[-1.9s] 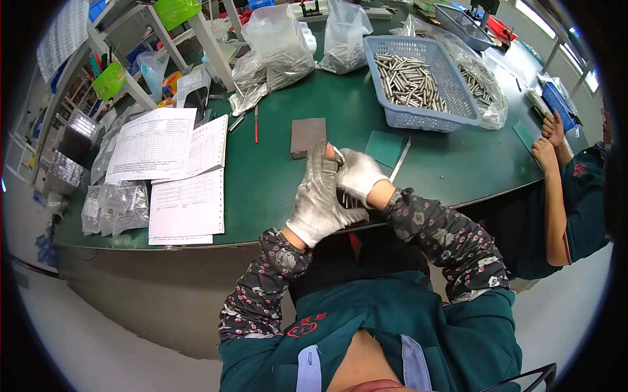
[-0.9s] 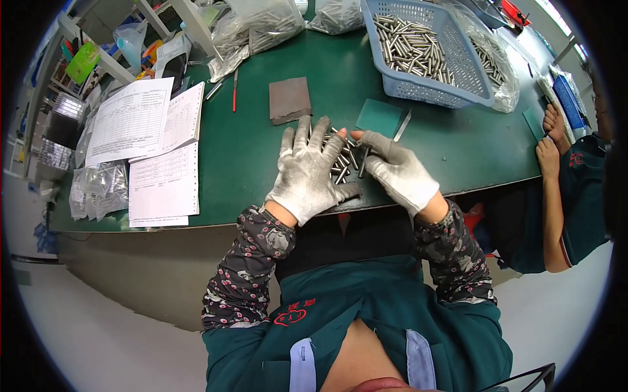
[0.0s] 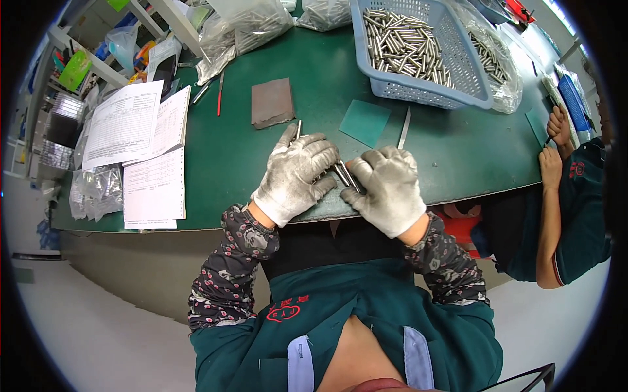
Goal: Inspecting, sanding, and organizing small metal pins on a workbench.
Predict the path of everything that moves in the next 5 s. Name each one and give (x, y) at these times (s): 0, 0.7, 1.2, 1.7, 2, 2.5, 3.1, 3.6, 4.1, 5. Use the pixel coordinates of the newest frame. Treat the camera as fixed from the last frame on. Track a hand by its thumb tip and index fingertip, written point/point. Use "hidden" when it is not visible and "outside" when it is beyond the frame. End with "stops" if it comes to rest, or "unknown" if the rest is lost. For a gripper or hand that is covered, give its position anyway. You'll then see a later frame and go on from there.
bunch of small metal pins: (342, 174) (343, 165) (322, 175) (322, 169) (322, 175) (322, 174) (318, 179) (318, 180) (309, 179) (306, 180)
left hand: (332, 185)/(336, 157) (335, 167)/(333, 150) (325, 188)/(323, 154) (319, 190)/(312, 142) (320, 198)/(325, 147) (323, 194)/(324, 146) (314, 197)/(303, 156) (305, 200)/(308, 155) (303, 202)/(303, 160) (291, 190)/(303, 158)
right hand: (348, 190)/(355, 170) (364, 188)/(370, 177) (343, 188)/(346, 165) (345, 183)/(343, 162) (337, 196)/(340, 169) (334, 200)/(336, 170) (330, 205)/(330, 165) (330, 203)/(331, 168) (311, 204)/(317, 162) (313, 202)/(317, 167)

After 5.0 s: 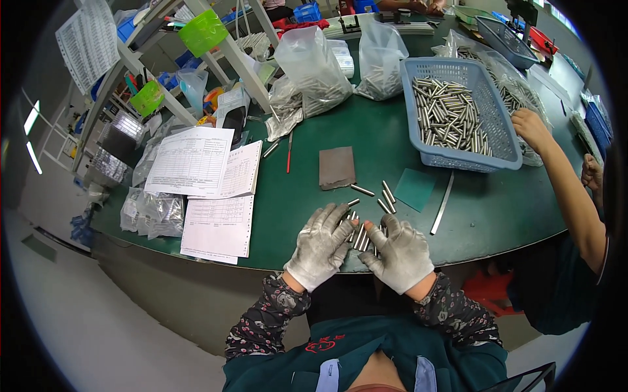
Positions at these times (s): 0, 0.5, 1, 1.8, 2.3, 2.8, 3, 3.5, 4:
bunch of small metal pins: (360, 236) (360, 231) (364, 232) (377, 234) (375, 234) (377, 238) (378, 240) (374, 236) (369, 237)
left hand: (345, 245)/(359, 217) (351, 228)/(356, 200) (362, 241)/(357, 207) (365, 246)/(364, 210) (362, 245)/(362, 209) (363, 247)/(363, 215) (364, 249)/(365, 216) (363, 251)/(364, 212) (368, 258)/(363, 218)
right hand: (365, 256)/(371, 225) (364, 249)/(369, 220) (367, 250)/(374, 225) (391, 237)/(395, 188) unknown

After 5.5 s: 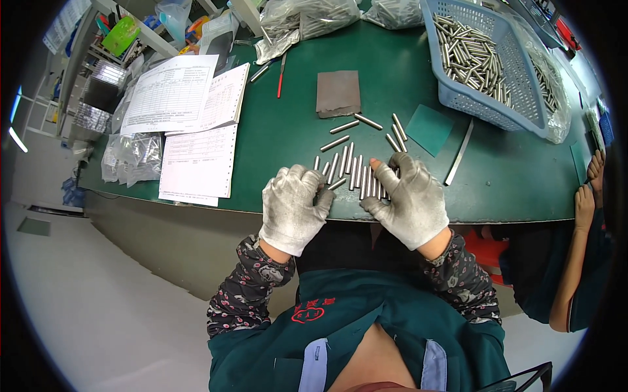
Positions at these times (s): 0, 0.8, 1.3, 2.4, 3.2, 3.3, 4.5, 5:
bunch of small metal pins: (353, 174) (350, 172) (358, 175) (353, 177) (353, 178) (354, 178) (368, 184) (360, 184)
thin flat metal strip: (460, 152) (460, 152) (460, 152) (460, 152) (460, 152) (460, 152) (460, 152) (469, 134)
left hand: (324, 193)/(318, 185) (293, 172)/(285, 172) (358, 196)/(355, 140) (310, 134)/(310, 131) (326, 141)/(316, 142) (316, 142)/(307, 145) (361, 192)/(354, 147) (352, 134)/(361, 119)
right hand: (368, 204)/(377, 165) (370, 204)/(378, 166) (370, 203)/(379, 166) (371, 202)/(380, 165) (368, 202)/(379, 166) (368, 202)/(379, 166) (396, 159)/(404, 140) (404, 145)/(415, 141)

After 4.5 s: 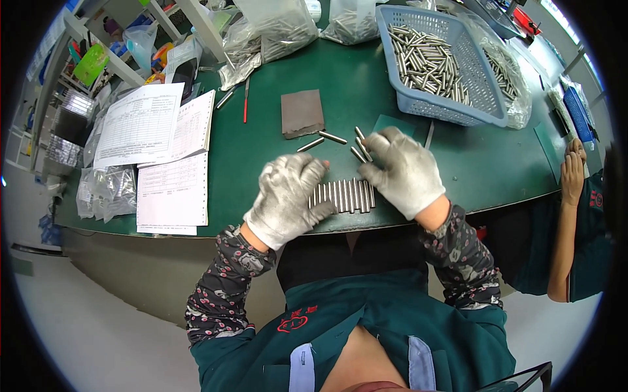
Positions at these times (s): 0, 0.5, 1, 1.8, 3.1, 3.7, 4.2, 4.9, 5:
bunch of small metal pins: (339, 196) (332, 196) (338, 195) (334, 195) (339, 189) (320, 191) (331, 187) (348, 190) (354, 189)
green square sheet: (394, 128) (400, 128) (406, 146) stops
thin flat metal strip: (430, 138) (431, 135) (432, 149) (432, 149) (428, 147) (435, 148) (438, 147) (440, 156) (440, 156)
left hand: (334, 204)/(322, 162) (319, 150)/(326, 134) (275, 172)/(264, 168) (291, 224)/(297, 184) (336, 209)/(343, 161) (384, 205)/(380, 168) (402, 221)/(400, 173) (328, 229)/(325, 171) (335, 232)/(335, 170)
right hand: (364, 169)/(369, 149) (370, 154)/(380, 148) (388, 183)/(394, 174) (379, 212)/(378, 173) (423, 178)/(427, 162) (435, 170)/(434, 163) (438, 169)/(437, 164) (375, 225)/(377, 183) (379, 225)/(382, 183)

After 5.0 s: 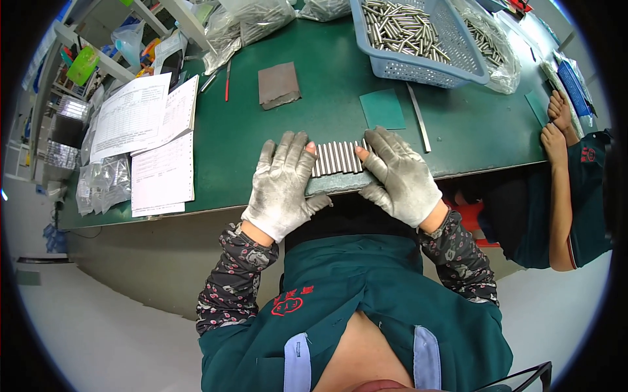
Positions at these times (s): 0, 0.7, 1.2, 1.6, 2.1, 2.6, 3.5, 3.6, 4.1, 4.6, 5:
bunch of small metal pins: (336, 158) (339, 158) (331, 159) (331, 160) (331, 161) (332, 159) (349, 157) (354, 156) (334, 159) (330, 165) (343, 160)
left hand: (319, 202)/(312, 139) (314, 188)/(306, 128) (299, 180)/(286, 124) (275, 196)/(271, 146) (288, 191)/(283, 154) (275, 144)/(271, 138) (323, 205)/(320, 140) (329, 205)/(327, 140) (297, 180)/(279, 153) (334, 182)/(323, 155) (314, 186)/(305, 153)
right hand: (361, 191)/(360, 148) (405, 167)/(396, 144) (391, 186)/(385, 155) (365, 210)/(358, 168) (368, 208)/(357, 168) (367, 206)/(357, 167) (384, 204)/(384, 162) (386, 203)/(386, 162) (377, 165)/(376, 132) (337, 165)/(330, 135) (335, 166)/(334, 153)

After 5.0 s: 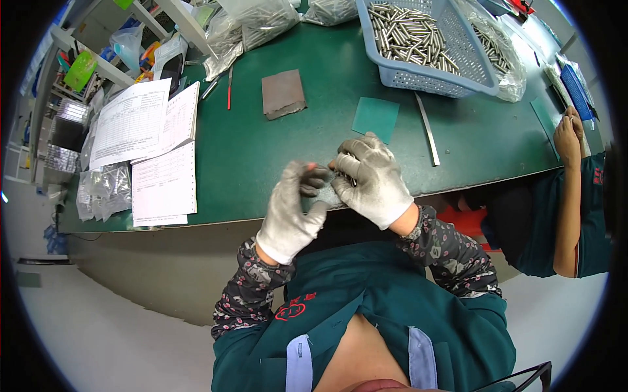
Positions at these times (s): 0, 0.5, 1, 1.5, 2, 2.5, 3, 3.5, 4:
bunch of small metal pins: (348, 173) (349, 221) (349, 224) (325, 164) (308, 167) (307, 165) (312, 161) (316, 162) (311, 155)
brown sanding pad: (283, 94) (283, 94) (283, 94) (283, 94) (283, 94) (283, 94) (283, 94) (281, 95) (322, 158)
left hand: (319, 199)/(309, 167) (318, 198)/(357, 193) (366, 229)/(366, 211) (339, 177)/(327, 142) (320, 179)/(309, 144) (327, 182)/(300, 124) (324, 179)/(290, 110) (326, 180)/(296, 115) (334, 175)/(305, 115)
right hand: (339, 179)/(339, 166) (343, 226)/(340, 210) (364, 212)/(335, 190) (341, 171)/(334, 152) (323, 166)/(318, 153) (320, 173)/(317, 157) (333, 139)/(326, 124) (281, 124)/(271, 79) (321, 176)/(315, 121)

